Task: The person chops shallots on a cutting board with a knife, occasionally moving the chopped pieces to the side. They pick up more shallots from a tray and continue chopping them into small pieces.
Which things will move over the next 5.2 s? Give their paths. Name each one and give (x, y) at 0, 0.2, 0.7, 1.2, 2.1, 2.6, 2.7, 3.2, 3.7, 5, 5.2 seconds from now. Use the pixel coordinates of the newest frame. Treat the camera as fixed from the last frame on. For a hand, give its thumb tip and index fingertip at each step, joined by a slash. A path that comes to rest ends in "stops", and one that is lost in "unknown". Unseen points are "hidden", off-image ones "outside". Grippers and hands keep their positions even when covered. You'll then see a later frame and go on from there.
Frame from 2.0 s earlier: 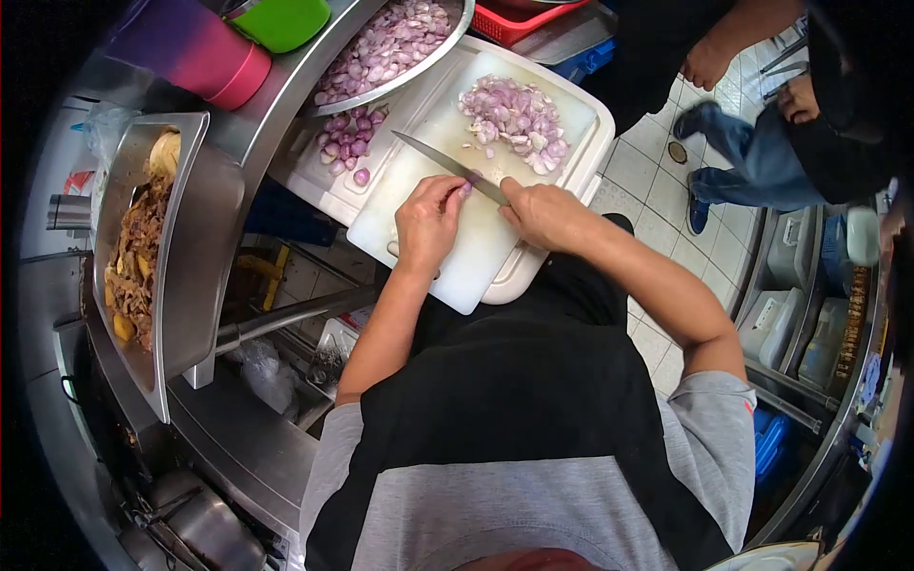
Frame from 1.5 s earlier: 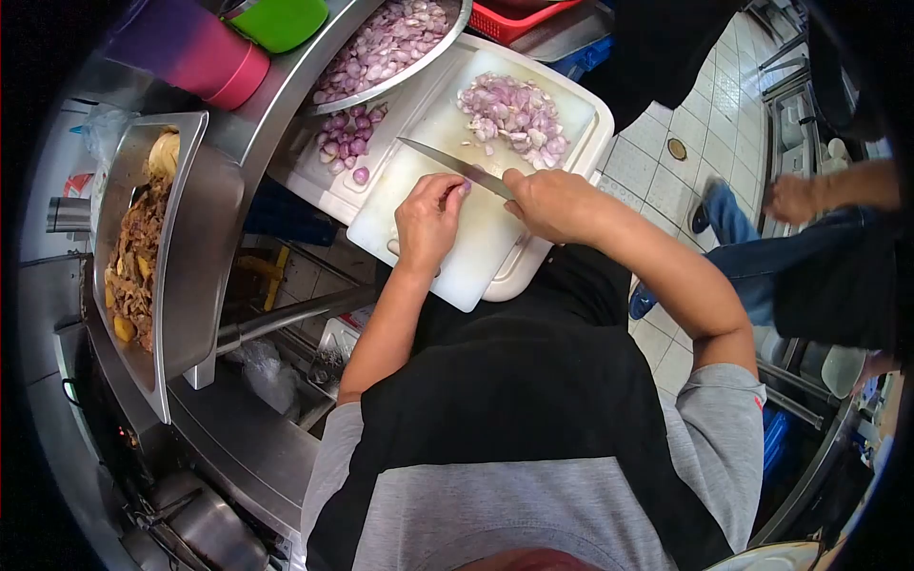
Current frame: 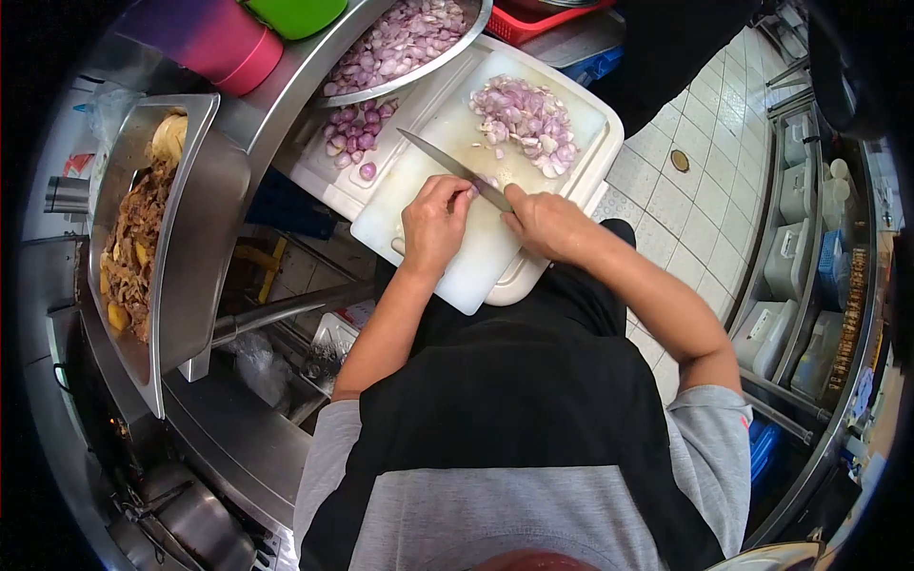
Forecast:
kitchen knife: (470, 177) (479, 179) (476, 183) (496, 162) (487, 188) (479, 182) (478, 181) (482, 184) (490, 190) (511, 199) (506, 208)
left hand: (469, 191)/(466, 186) (467, 193)/(464, 188) (467, 193)/(464, 188) (471, 191)/(468, 183) (479, 203)/(480, 197) (475, 205)/(477, 197) (478, 204)/(478, 200) (476, 205)/(475, 202) (477, 205)/(475, 201) (465, 206)/(463, 195) (455, 195)/(451, 186)
right hand: (507, 218)/(520, 203) (515, 221)/(526, 202) (511, 223)/(526, 210) (534, 205)/(544, 190) (523, 230)/(536, 214) (515, 228)/(526, 214) (516, 223)/(527, 209) (518, 224)/(530, 209) (530, 234)/(542, 218) (537, 230)/(550, 240) (529, 239)/(542, 250)

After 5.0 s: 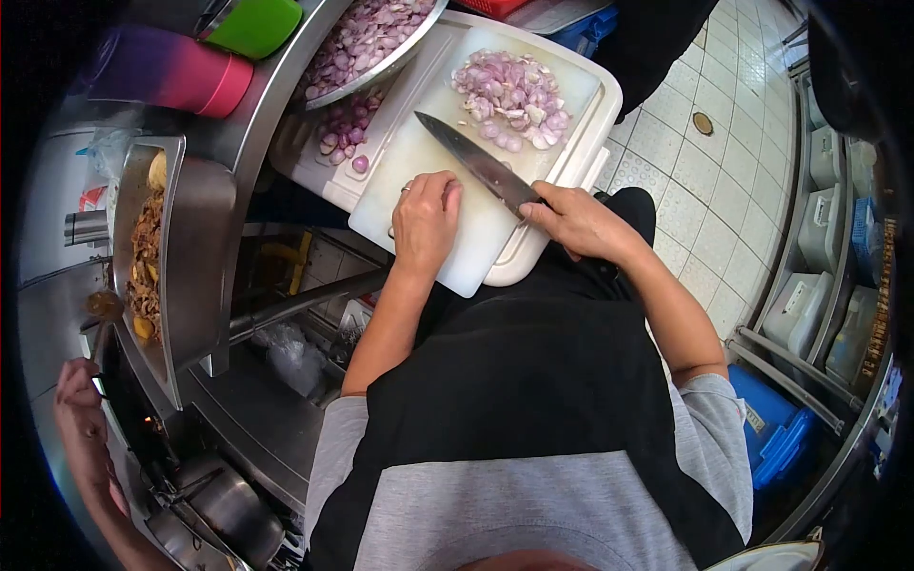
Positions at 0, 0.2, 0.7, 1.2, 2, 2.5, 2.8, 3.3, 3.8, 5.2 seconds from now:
kitchen knife: (494, 176) (491, 186) (494, 187) (491, 186) (503, 196) (518, 124) (465, 110) (615, 158) (540, 202) (526, 190)
peeled shallot: (456, 184) (454, 184) (460, 182) (459, 183) (445, 169) hidden hidden hidden hidden hidden
left hand: (452, 188)/(448, 178) (439, 179)/(435, 170) (454, 192)/(456, 183) (451, 195)/(459, 183) (441, 178)/(442, 168) (464, 123)/(463, 100) (531, 142)/(548, 118) (489, 107)/(501, 92) (372, 118)/(367, 110) (122, 281)/(131, 270)
right hand: (523, 206)/(542, 215) (517, 216)/(536, 227) (520, 215)/(533, 230) (515, 215)/(530, 232) (539, 227)/(555, 224) (573, 156)/(577, 138) (566, 143)/(565, 134) (690, 233)/(697, 207) (601, 258)/(604, 232) (576, 237)/(584, 218)

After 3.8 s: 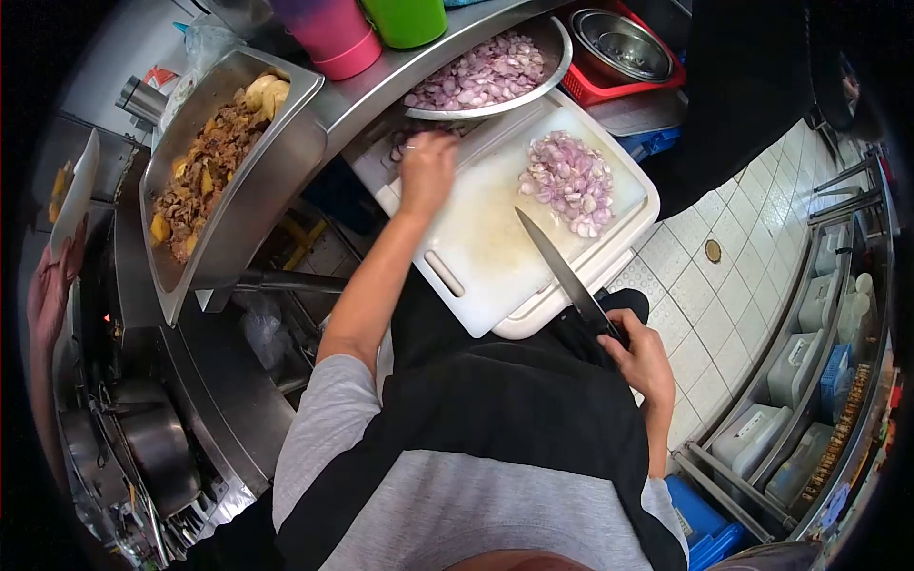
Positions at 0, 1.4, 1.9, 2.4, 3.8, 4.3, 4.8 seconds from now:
kitchen knife: (568, 278) (560, 264) (558, 262) (558, 261) (541, 251) (537, 239) (535, 232)
left hand: (455, 150)/(454, 141) (172, 170)/(185, 166) (133, 197)/(112, 210) (148, 181)/(141, 183) (416, 157)/(412, 144) (242, 311)/(398, 64) (237, 404)/(337, 114)
right hand: (603, 340)/(611, 319) (587, 317)/(598, 304) (587, 313)/(598, 300) (587, 313)/(598, 300) (568, 303)/(578, 282) (551, 283)/(563, 245) (551, 279)/(562, 243)

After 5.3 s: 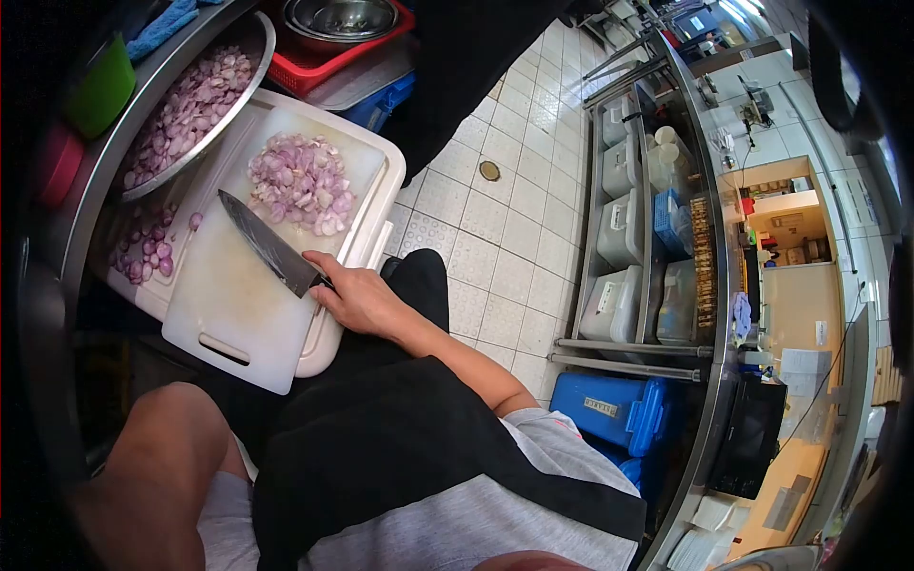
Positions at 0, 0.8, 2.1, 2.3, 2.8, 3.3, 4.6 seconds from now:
kitchen knife: (280, 256) (277, 255) (300, 281) (272, 266) (266, 265) (265, 266) (278, 278)
peeled shallot: (196, 221) (196, 221) (263, 275) stops
right hand: (316, 294)/(311, 253) (315, 292)/(308, 254) (355, 311)/(361, 298) (325, 298)/(329, 286) (322, 300)/(328, 288) (314, 303)/(323, 286) (330, 317)/(337, 297)

